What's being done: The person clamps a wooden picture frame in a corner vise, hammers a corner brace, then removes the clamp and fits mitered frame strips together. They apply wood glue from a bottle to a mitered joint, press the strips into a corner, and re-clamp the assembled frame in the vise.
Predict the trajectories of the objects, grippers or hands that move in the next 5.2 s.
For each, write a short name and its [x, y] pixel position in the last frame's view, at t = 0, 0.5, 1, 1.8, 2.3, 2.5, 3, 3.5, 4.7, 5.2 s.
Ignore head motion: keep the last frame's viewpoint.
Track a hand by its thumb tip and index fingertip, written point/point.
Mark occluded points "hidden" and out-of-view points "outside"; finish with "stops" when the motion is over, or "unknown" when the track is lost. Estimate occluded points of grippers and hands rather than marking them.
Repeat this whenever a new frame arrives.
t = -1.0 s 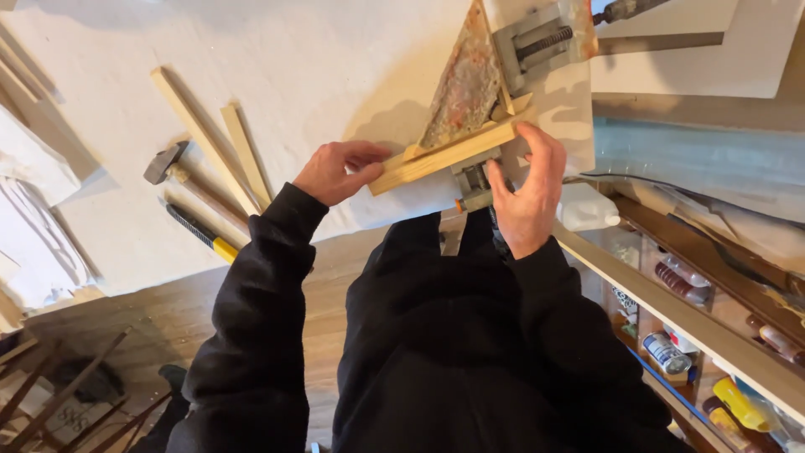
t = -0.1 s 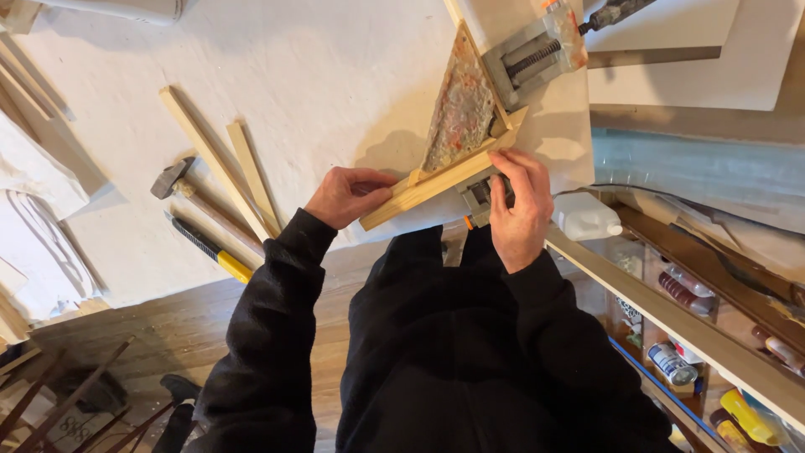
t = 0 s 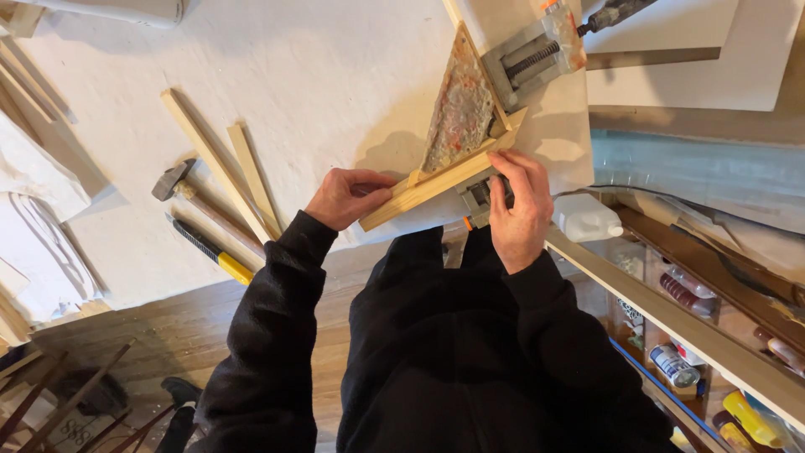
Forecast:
thick light wooden strip: [431, 186] [424, 187] [421, 190] [420, 187] stops
right hand: [495, 177]/[496, 154] [490, 177]/[490, 154] [523, 255]/[496, 262] [484, 183]/[497, 148] [490, 173]/[490, 150] [478, 174]/[490, 147] [460, 164]/[509, 141] [458, 164]/[504, 137] [491, 144]/[512, 126] [500, 148]/[513, 131]

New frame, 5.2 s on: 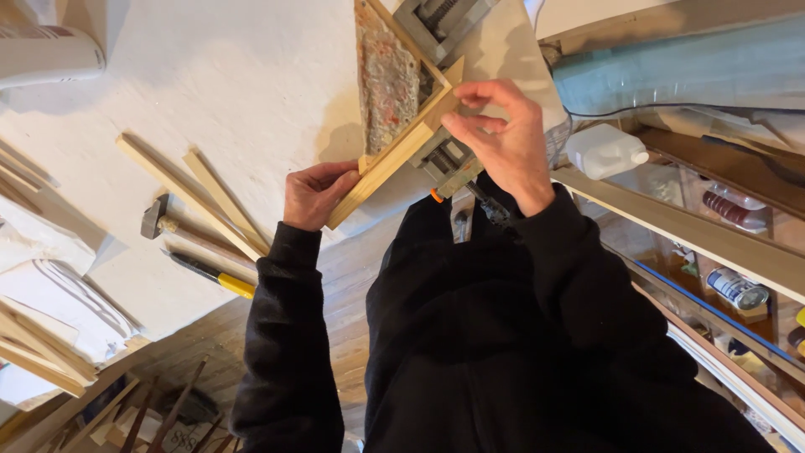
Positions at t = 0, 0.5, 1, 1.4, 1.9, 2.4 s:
right hand: [448, 115]/[460, 92] [466, 83]/[473, 86] [466, 71]/[481, 59] [444, 88]/[468, 74] [530, 161]/[529, 152] [499, 237]/[518, 215]

